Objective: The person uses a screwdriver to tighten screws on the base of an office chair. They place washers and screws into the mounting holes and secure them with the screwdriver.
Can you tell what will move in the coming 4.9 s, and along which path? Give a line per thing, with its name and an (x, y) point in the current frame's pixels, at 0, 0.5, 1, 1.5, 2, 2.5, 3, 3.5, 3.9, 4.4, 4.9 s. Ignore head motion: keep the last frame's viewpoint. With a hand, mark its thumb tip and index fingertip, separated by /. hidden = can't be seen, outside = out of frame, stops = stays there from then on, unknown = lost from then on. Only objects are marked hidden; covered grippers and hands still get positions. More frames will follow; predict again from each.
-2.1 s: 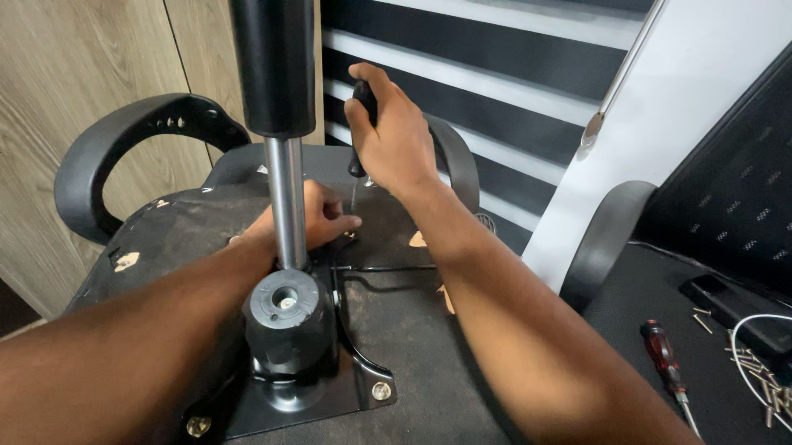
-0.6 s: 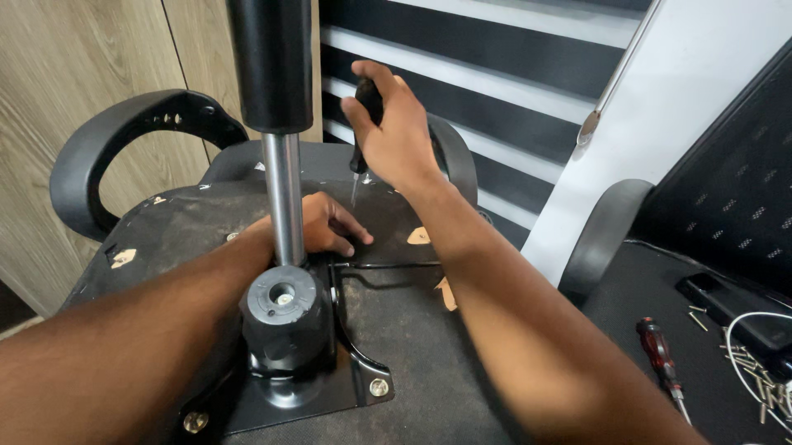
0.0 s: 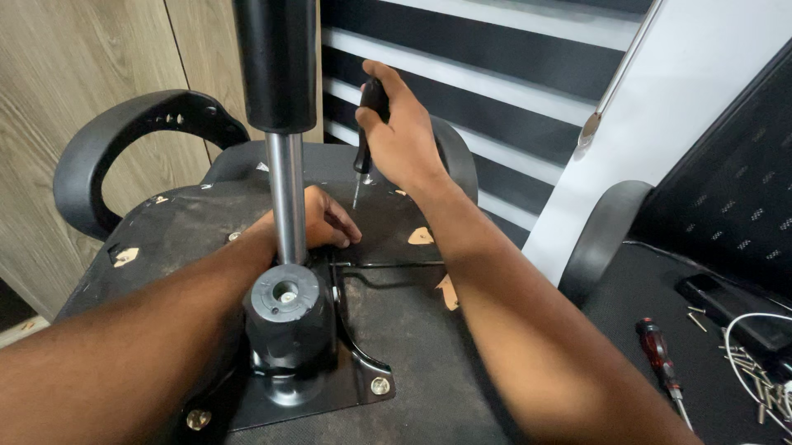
left hand: (344, 241)/(352, 232) (344, 243)/(354, 234) (344, 244)/(355, 236) (342, 245)/(352, 235) (342, 244)/(351, 235) (341, 235)/(346, 227) (336, 241)/(354, 232) (333, 241)/(355, 233) stops
right hand: (355, 109)/(363, 62) (350, 107)/(356, 62) (344, 110)/(350, 58) (341, 121)/(359, 79) (348, 118)/(360, 78) (360, 120)/(366, 69) (351, 123)/(357, 67) (362, 122)/(378, 68) (348, 128)/(370, 80) (348, 128)/(354, 73) (346, 121)/(370, 79)

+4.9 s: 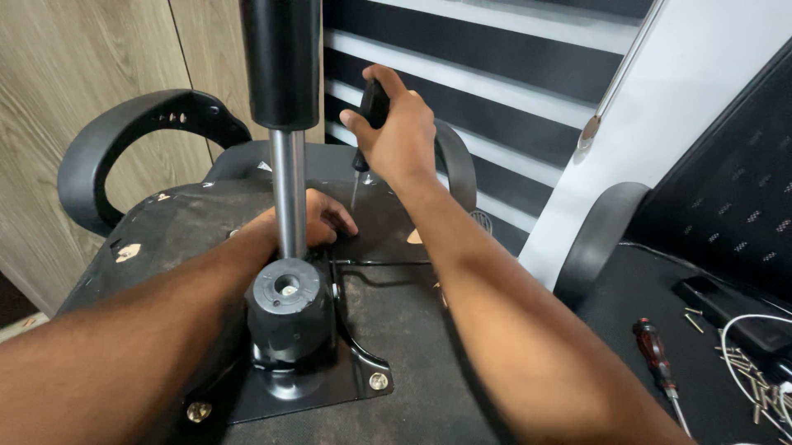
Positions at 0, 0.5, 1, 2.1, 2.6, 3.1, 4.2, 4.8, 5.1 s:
black-handled screwdriver: (364, 148) (365, 148) (359, 144) (365, 149) (357, 146) (360, 147) (358, 149) (341, 151) (344, 150)
left hand: (331, 238)/(351, 232) (331, 237)/(352, 231) (333, 238)/(356, 229) (324, 231)/(349, 229) (322, 231)/(349, 229) (316, 228)/(347, 227) (329, 228)/(351, 211) (334, 220)/(352, 209) (329, 228)/(354, 214)
right hand: (349, 121)/(373, 79) (354, 122)/(371, 78) (353, 111)/(356, 62) (345, 116)/(364, 79) (348, 118)/(351, 64) (339, 118)/(355, 74) (338, 131)/(356, 82) (323, 131)/(326, 79) (326, 125)/(336, 76)

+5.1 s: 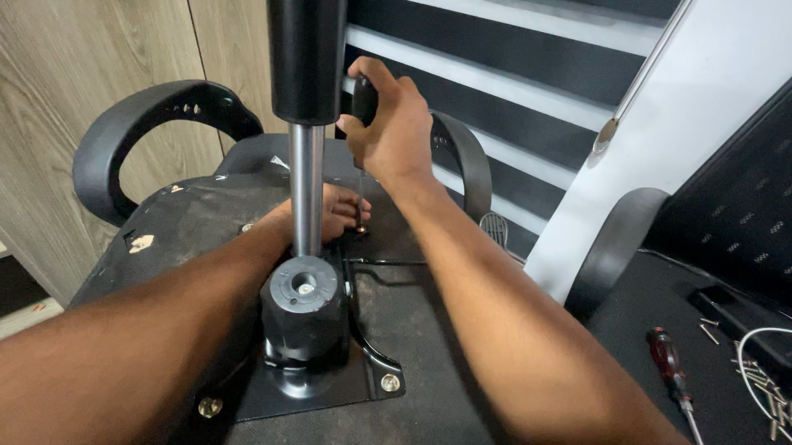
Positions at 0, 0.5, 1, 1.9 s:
black-handled screwdriver: (363, 146) (475, 143) (659, 311) (656, 410)
left hand: (338, 223)/(364, 210) (325, 206)/(339, 198) (242, 244)/(255, 219) outside
right hand: (341, 119)/(354, 70) (475, 77)/(541, 46) (631, 270)/(656, 243) (499, 299)/(515, 262)

